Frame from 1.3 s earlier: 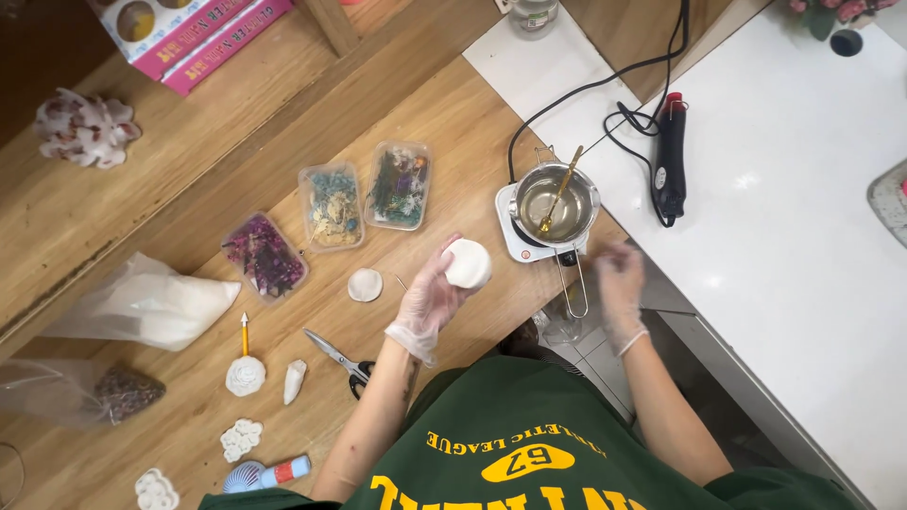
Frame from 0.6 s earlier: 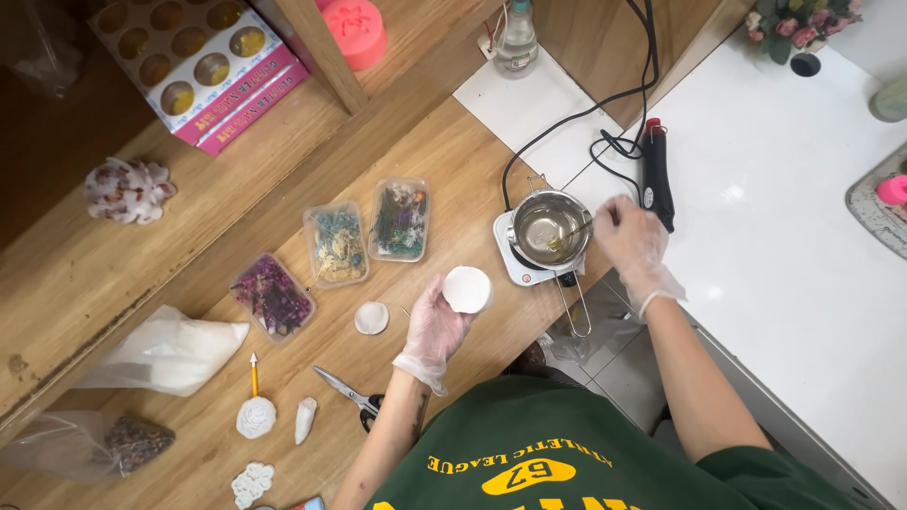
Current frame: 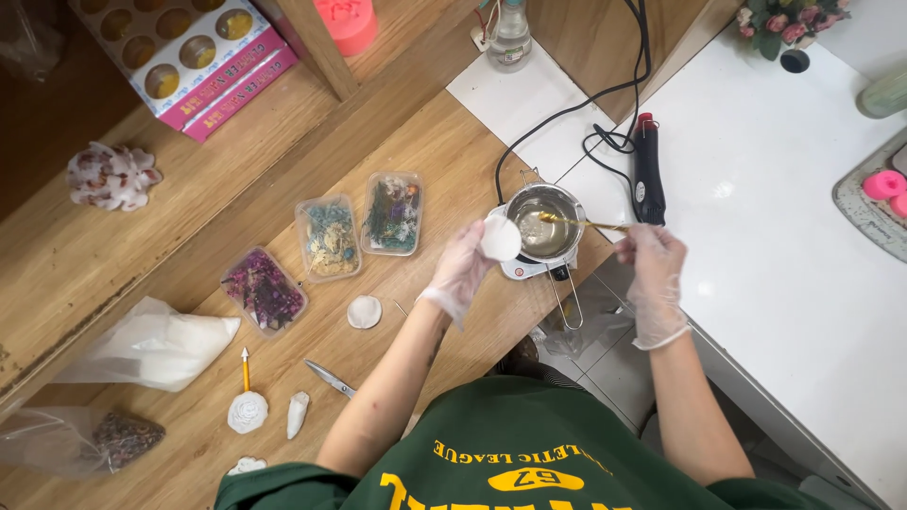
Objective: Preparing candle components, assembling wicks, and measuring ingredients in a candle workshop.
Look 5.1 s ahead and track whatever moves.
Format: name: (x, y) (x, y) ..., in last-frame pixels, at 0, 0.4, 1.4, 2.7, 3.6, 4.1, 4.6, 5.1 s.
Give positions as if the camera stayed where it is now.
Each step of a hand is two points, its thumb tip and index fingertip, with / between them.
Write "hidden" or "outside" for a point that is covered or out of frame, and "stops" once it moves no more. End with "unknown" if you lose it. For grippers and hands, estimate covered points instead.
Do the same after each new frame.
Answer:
round white wax candle: (499, 238) (531, 222) (496, 237) (525, 211) (508, 213) (524, 210) (517, 207) (506, 219)
long gold spoon: (585, 224) (575, 217) (574, 218) (562, 227) (573, 211) (580, 217) (592, 223) (580, 222)
left hand: (478, 219)/(494, 218) (507, 200)/(518, 203) (473, 214)/(491, 222) (509, 204)/(516, 197) (495, 198)/(498, 202) (511, 194)/(511, 198) (511, 196)/(506, 192) (493, 206)/(498, 205)
right hand: (632, 228)/(626, 231) (620, 215)/(616, 220) (603, 217)/(599, 222) (619, 222)/(613, 228) (626, 216)/(621, 221) (629, 217)/(624, 224) (632, 224)/(626, 228) (620, 224)/(616, 229)

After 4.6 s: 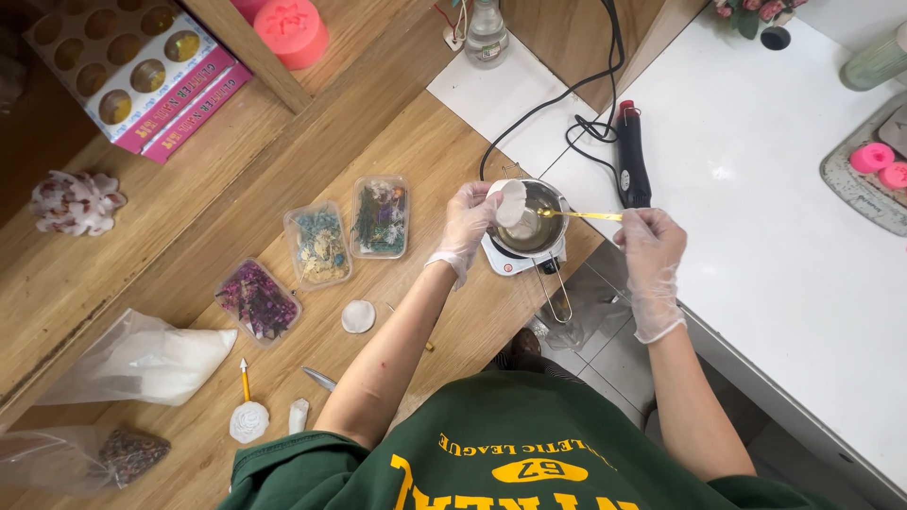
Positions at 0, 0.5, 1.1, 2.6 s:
round white wax candle: (507, 203) (497, 215) (506, 216) (501, 223)
long gold spoon: (584, 215) (573, 215) (559, 220) (559, 220)
left hand: (500, 192)/(496, 188) (483, 202)/(489, 201) (490, 204)/(496, 197) (483, 206)/(492, 203)
right hand: (623, 214)/(618, 218) (612, 214)/(609, 220) (606, 216)/(603, 223) (594, 220)/(589, 222)

